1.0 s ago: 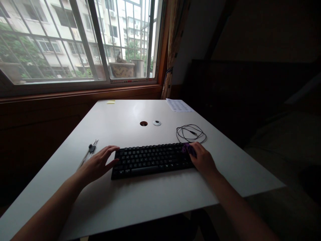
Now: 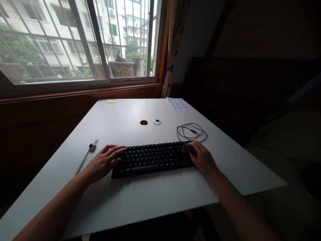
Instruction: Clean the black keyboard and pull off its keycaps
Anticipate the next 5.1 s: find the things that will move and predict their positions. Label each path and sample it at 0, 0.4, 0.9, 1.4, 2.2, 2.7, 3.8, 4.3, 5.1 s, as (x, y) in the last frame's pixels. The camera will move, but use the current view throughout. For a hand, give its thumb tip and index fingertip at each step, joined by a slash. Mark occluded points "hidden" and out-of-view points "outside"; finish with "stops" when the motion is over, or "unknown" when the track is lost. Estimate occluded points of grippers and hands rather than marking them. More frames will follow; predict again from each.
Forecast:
small purple cleaning brush: (189, 149) (189, 149) (189, 149) (190, 148) (190, 148) (190, 148) (168, 148) (125, 151) (162, 144)
left hand: (120, 159)/(127, 149) (122, 160)/(128, 149) (123, 160)/(129, 149) (123, 160)/(128, 150) (127, 161)/(132, 149) (128, 159)/(131, 147) (116, 153)/(119, 148) (119, 155)/(119, 149) (119, 155)/(119, 150)
right hand: (191, 151)/(187, 147) (191, 151)/(187, 147) (191, 151)/(187, 147) (191, 150)/(188, 146) (190, 149)/(189, 146) (190, 149)/(189, 148) (168, 148)/(163, 145) (129, 147)/(125, 150) (164, 144)/(157, 146)

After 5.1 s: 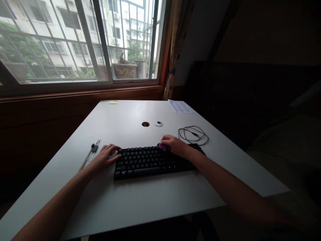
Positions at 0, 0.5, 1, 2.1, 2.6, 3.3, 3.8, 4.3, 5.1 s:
small purple cleaning brush: (164, 147) (189, 144) (182, 139) (123, 152) (128, 147) (146, 148) (170, 147) (197, 144) (120, 149)
right hand: (166, 146)/(159, 148) (192, 144)/(185, 145) (184, 139)/(177, 138) (129, 148)/(124, 151) (133, 147)/(125, 147) (152, 148)/(142, 149) (174, 147)/(165, 147) (197, 145)/(191, 144) (126, 148)/(120, 149)

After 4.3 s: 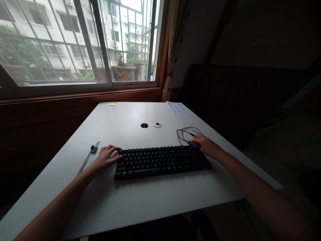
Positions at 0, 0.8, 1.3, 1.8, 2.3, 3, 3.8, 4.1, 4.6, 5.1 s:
small purple cleaning brush: (195, 144) (120, 150) (127, 151) (151, 150) (177, 148) (202, 144) stops
right hand: (195, 145)/(189, 145) (126, 149)/(120, 150) (133, 148)/(126, 151) (155, 148)/(147, 150) (179, 147)/(172, 148) (201, 146)/(198, 142) (201, 146)/(201, 145) stops

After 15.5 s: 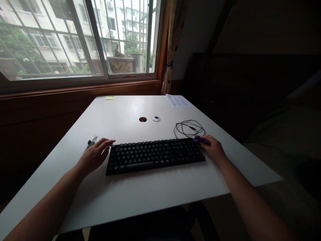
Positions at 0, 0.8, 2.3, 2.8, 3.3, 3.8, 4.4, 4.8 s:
small purple cleaning brush: (201, 140) (201, 140) (201, 140) (203, 138) (157, 140) (114, 151) (128, 148) (142, 145)
left hand: (108, 148)/(116, 143) (107, 149)/(117, 142) (108, 148)/(114, 141) (112, 156)/(114, 141) (108, 173)/(113, 144) stops
right hand: (199, 142)/(198, 139) (200, 142)/(198, 139) (200, 142)/(198, 139) (200, 139)/(200, 137) (156, 144)/(154, 140) (117, 153)/(112, 151) (131, 152)/(129, 151) (143, 149)/(143, 150)

